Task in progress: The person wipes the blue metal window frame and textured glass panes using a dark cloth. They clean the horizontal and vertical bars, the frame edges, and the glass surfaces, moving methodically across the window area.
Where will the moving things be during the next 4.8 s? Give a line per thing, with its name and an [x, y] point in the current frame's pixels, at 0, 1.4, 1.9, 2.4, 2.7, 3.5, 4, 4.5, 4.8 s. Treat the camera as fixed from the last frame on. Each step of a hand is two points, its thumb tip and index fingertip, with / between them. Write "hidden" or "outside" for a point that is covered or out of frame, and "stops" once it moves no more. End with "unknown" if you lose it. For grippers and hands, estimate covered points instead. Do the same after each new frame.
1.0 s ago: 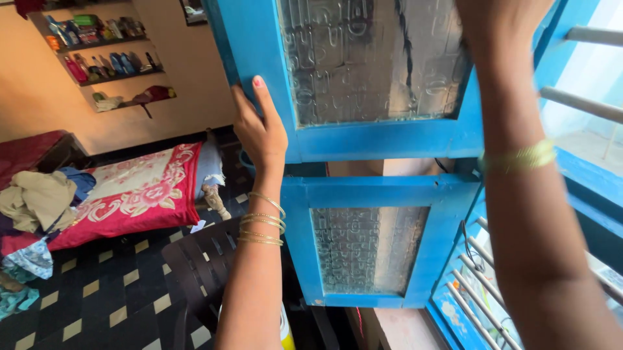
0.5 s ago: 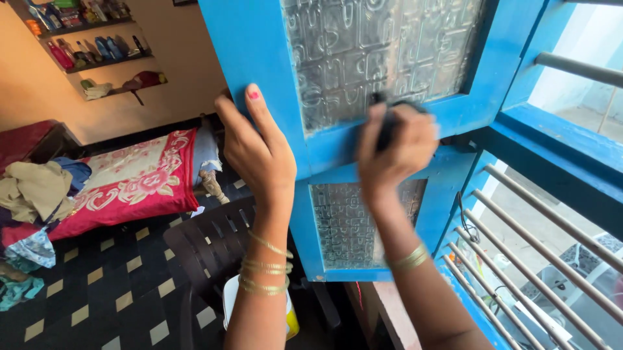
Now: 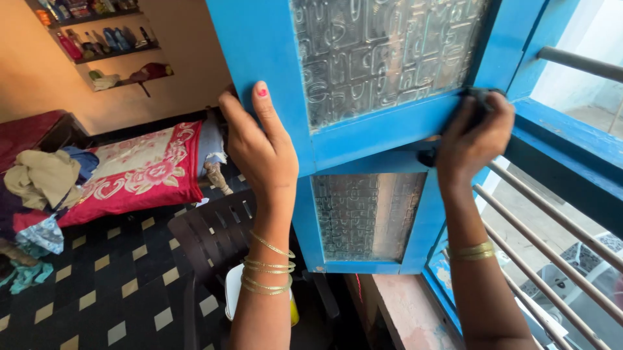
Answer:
dark cloth: [471, 111] [421, 247] [377, 287] [305, 273] [307, 219] [324, 196] [422, 105] [593, 261] [536, 111]
large blue shutter with textured glass: [385, 53] [384, 107] [368, 127] [343, 128] [326, 128] [341, 92] [337, 71] [356, 30] [356, 30]
left hand: [259, 88]/[248, 86] [257, 82]/[245, 68] [268, 83]/[262, 106] unknown
right hand: [466, 101]/[476, 100] [402, 244]/[442, 237] [390, 271]/[407, 282] [328, 262]/[318, 260] [327, 219]/[324, 207] [308, 202]/[321, 189] [413, 118]/[423, 86] outside [495, 125]/[510, 127]

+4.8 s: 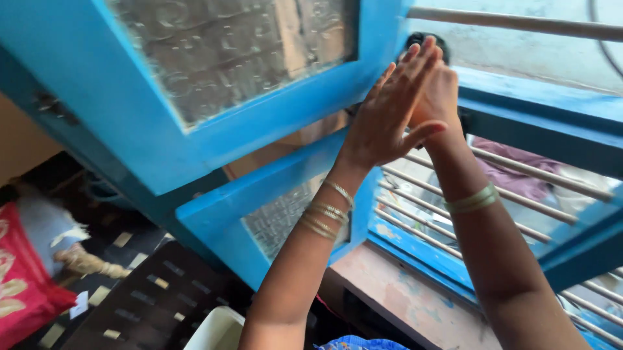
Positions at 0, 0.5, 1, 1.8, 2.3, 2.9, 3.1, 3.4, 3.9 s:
dark cloth: [428, 49] outside [525, 101] [467, 66] [622, 117] [568, 129] [576, 104] [443, 88] [472, 163]
left hand: [445, 132]/[428, 60] [457, 84]/[455, 60] [442, 87]/[447, 66] [450, 92]/[448, 71] [449, 89]/[452, 67] [451, 88]/[456, 70] [451, 83]/[459, 65] [417, 113]/[434, 78] [385, 173]/[385, 166]
right hand: [401, 73]/[412, 71] outside/[616, 128] [537, 113]/[530, 106] [493, 29]/[486, 10] [602, 144]/[622, 108] [573, 147]/[566, 127] [559, 131]/[555, 111] [442, 117]/[439, 105] [434, 141]/[425, 123]

